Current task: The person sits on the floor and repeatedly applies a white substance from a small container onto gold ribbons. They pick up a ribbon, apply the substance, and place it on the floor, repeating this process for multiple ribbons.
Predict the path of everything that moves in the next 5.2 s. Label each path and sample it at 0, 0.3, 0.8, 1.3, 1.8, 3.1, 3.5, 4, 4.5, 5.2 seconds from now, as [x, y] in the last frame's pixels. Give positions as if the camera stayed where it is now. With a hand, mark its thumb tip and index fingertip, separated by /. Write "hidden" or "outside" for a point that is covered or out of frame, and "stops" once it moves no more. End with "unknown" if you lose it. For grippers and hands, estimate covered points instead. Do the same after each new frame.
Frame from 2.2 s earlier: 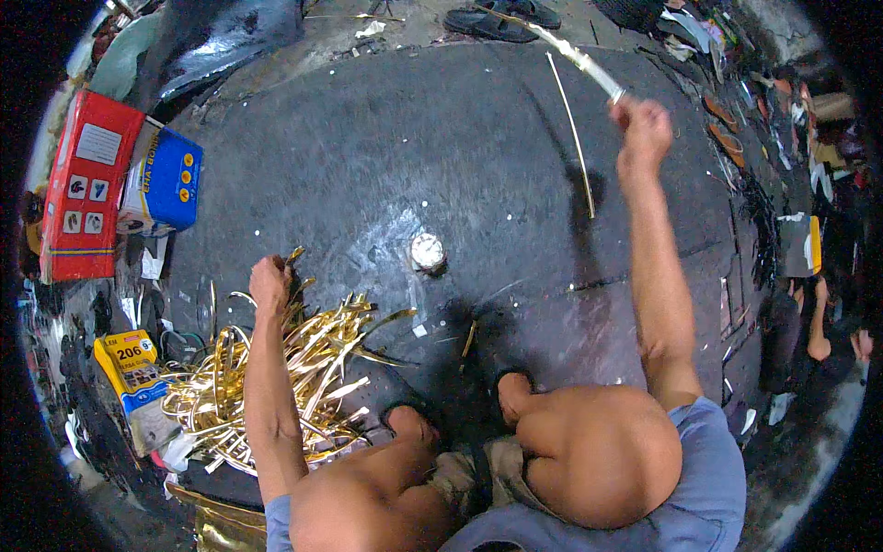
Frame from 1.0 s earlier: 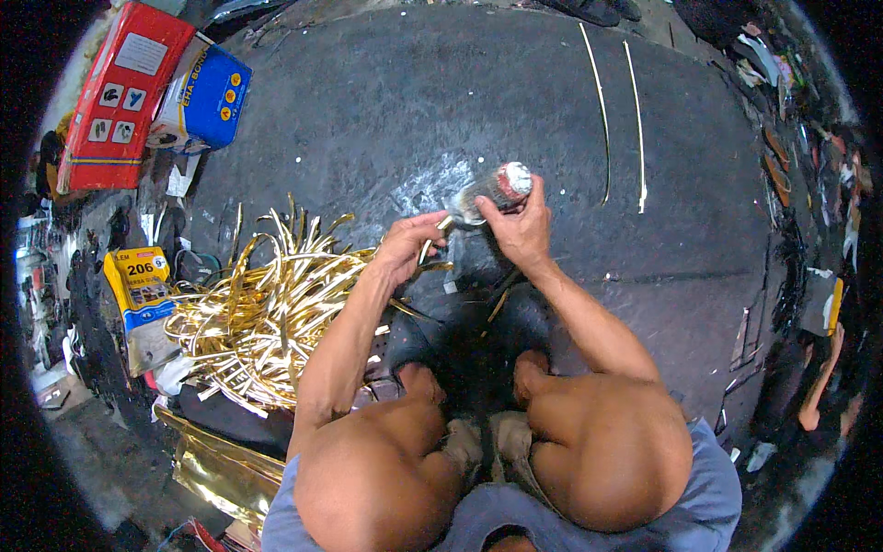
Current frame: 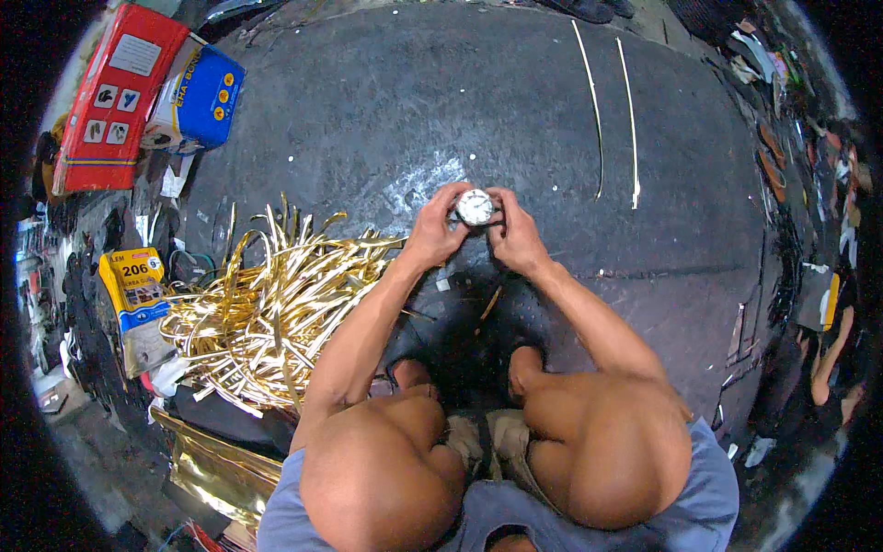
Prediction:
small white-topped glue container: [476, 208] [480, 202] [480, 200] [491, 199] [491, 199] [491, 199] [483, 188] [518, 188] [485, 191] [442, 221]
gold ribbon: [400, 254] [429, 229] [545, 172] [714, 26] [712, 114] [688, 125] stops
gold ribbon: hidden hidden hidden hidden hidden [358, 213] [356, 208] [416, 225] [422, 260] [384, 260]
left hand: [472, 222]/[475, 186] [469, 215]/[481, 184] [466, 212]/[476, 183] [484, 220]/[463, 172] [449, 213]/[439, 181] [350, 231]/[347, 216] [345, 216]/[343, 209] [423, 234]/[421, 226] [428, 253]/[434, 240] [431, 233]/[427, 199]
right hand: [497, 225]/[498, 192] [490, 194]/[497, 184] [659, 141]/[653, 137] unknown

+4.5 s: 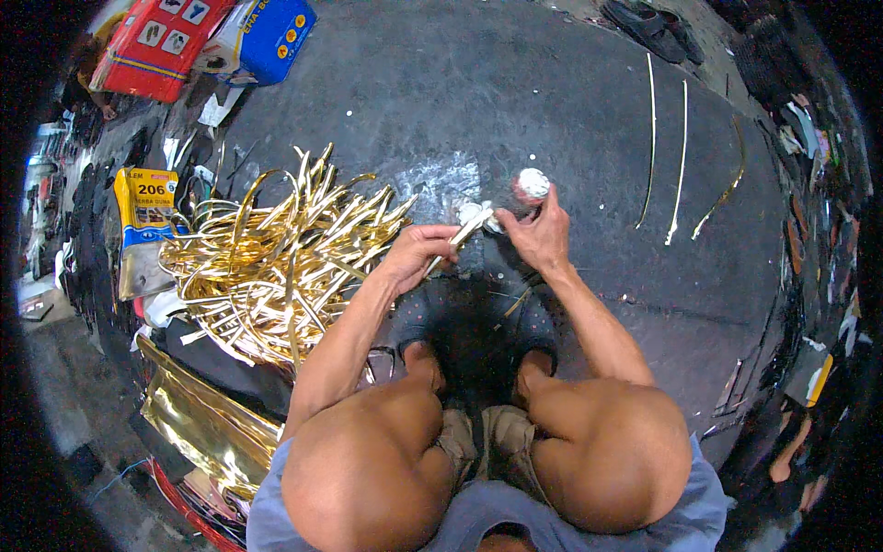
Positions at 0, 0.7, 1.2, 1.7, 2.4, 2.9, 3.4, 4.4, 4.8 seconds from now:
small white-topped glue container: [521, 195] [472, 216] [470, 218] [470, 216] [454, 218] [461, 215] [489, 187] [465, 212] [470, 220]
gold ribbon: [444, 251] [408, 243] [405, 242] [604, 187] [652, 60] [607, 129] stops
gold ribbon: hidden hidden hidden hidden [423, 245] [398, 194] [434, 251] [401, 259] [407, 245]
left hand: [453, 245]/[460, 233] [460, 226]/[464, 191] [475, 229]/[478, 197] [469, 228]/[475, 197] [409, 242]/[409, 236] [394, 192]/[391, 187] [451, 235]/[457, 209] [462, 232]/[472, 192] [458, 229]/[471, 201]
right hand: [499, 210]/[530, 186] [473, 235]/[482, 203] [486, 207]/[495, 207] [760, 182]/[754, 161] [704, 99]/[708, 108] [473, 235]/[491, 194] [481, 193]/[514, 170] [474, 232]/[481, 190] [483, 209]/[492, 200]

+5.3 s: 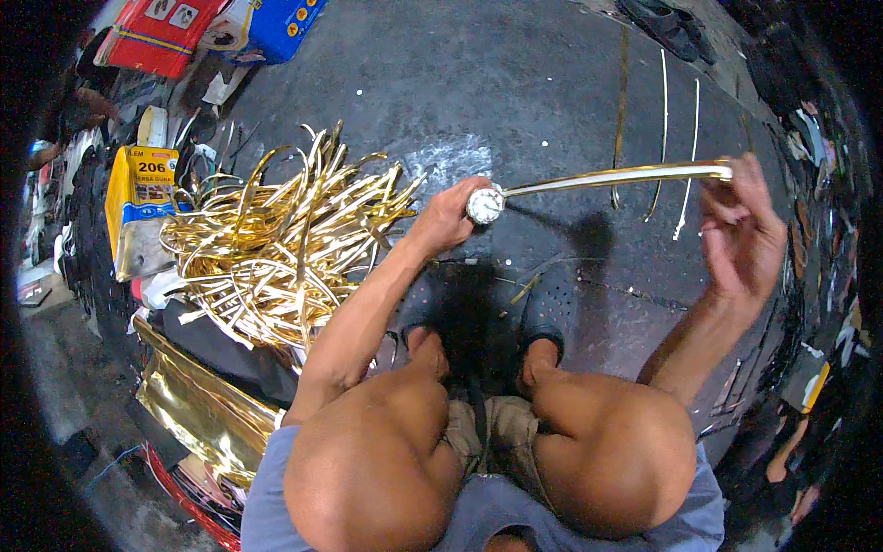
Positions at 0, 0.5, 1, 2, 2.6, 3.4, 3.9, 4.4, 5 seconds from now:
small white-topped glue container: [484, 206] [495, 202] [495, 202] [551, 177] [485, 204] [491, 200] [491, 198] [487, 200] [509, 180]
gold ribbon: [607, 177] [661, 75] [609, 91] [589, 92] stops
gold ribbon: hidden hidden [328, 143] [407, 256] [407, 244] [543, 184] [576, 18] outside [566, 77]
gold ribbon: hidden hidden hidden hidden hidden hidden hidden [339, 198] [433, 197]
left hand: [474, 213]/[489, 182] [403, 164]/[396, 135] [322, 162]/[319, 162] [456, 224]/[468, 207] [483, 221]/[490, 182] [485, 211]/[495, 179] [483, 212]/[493, 178] [349, 212]/[342, 202] [437, 195]/[442, 184]

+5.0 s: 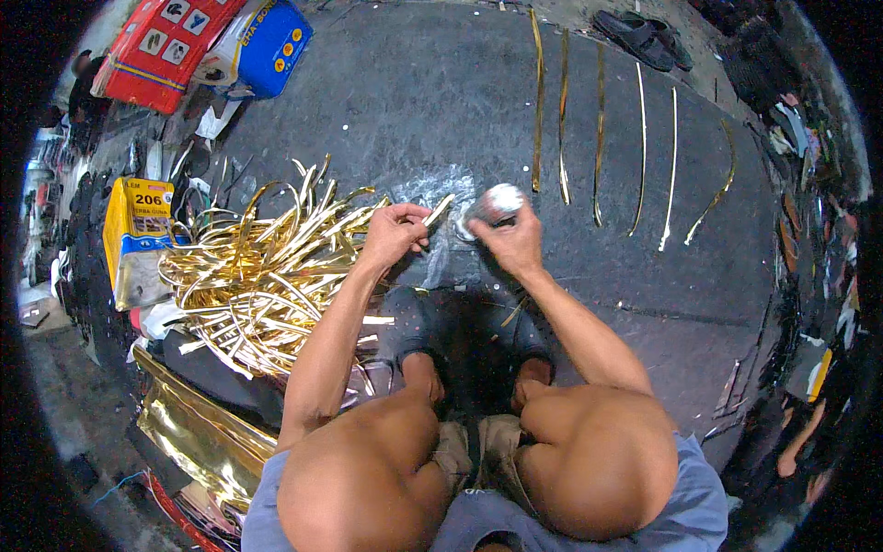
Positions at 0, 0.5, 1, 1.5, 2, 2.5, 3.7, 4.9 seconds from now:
small white-topped glue container: [493, 207] [524, 208] [473, 221] [475, 221] [476, 223] [475, 223] [509, 190] [473, 228]
gold ribbon: [421, 228] [419, 264] [406, 261] [406, 256] [515, 211] [546, 60] [520, 100] [520, 100]
gold ribbon: hidden hidden hidden hidden hidden hidden [438, 218] [402, 270]
left hand: [424, 226]/[429, 215] [443, 249]/[452, 239] [452, 231]/[456, 213] [484, 240]/[478, 208] [479, 237]/[475, 209] [460, 236]/[465, 196] [436, 227]/[444, 212] [478, 246]/[476, 209]
right hand: [473, 223]/[502, 190] [508, 211]/[545, 191] [469, 244]/[486, 199] [494, 221]/[501, 207] [615, 180]/[624, 178] outside [488, 207]/[513, 184] [486, 243]/[492, 209]

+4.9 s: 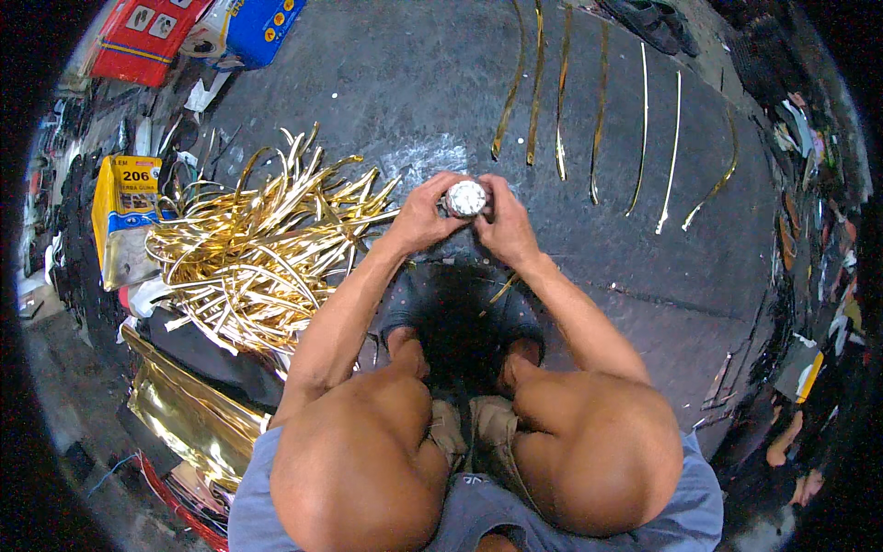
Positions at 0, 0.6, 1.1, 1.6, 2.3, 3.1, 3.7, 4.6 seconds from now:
small white-topped glue container: [465, 200] [472, 194] [480, 195] [478, 195] [474, 195] [519, 178] [527, 147] [460, 185]
gold ribbon: [390, 241] [392, 219] [642, 99] outside [460, 47] stops
gold ribbon: hidden hidden hidden hidden [328, 206] [392, 255] [419, 254] [387, 240]
left hand: [470, 218]/[469, 179] [469, 208]/[471, 176] [471, 209]/[475, 178] [293, 225]/[283, 212] [325, 213]/[316, 221] [377, 177]/[402, 183] [454, 200]/[457, 178] [437, 207]/[439, 190]
right hand: [478, 216]/[485, 181] [502, 185]/[508, 180] [830, 121]/[805, 70] unknown

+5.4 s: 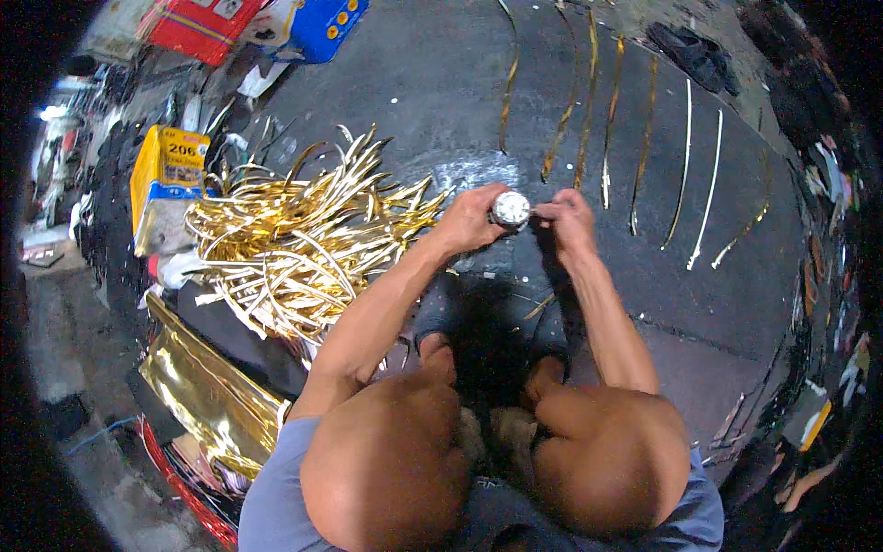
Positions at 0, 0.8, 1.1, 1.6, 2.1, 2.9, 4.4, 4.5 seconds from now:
small white-topped glue container: [509, 210] [516, 213] [510, 213] [510, 213] [515, 215] [561, 182] [511, 215] [509, 217]
gold ribbon: [428, 235] [692, 115] outside [531, 16] [528, 66] stops
gold ribbon: hidden hidden hidden [356, 181] [433, 187] [441, 240] [437, 228] [546, 208]
left hand: [511, 224]/[511, 196] [513, 227]/[516, 201] [441, 198]/[443, 167] [360, 192]/[358, 187] [419, 192]/[423, 186] [473, 226]/[488, 210] [490, 223]/[508, 196] [491, 224]/[510, 200]

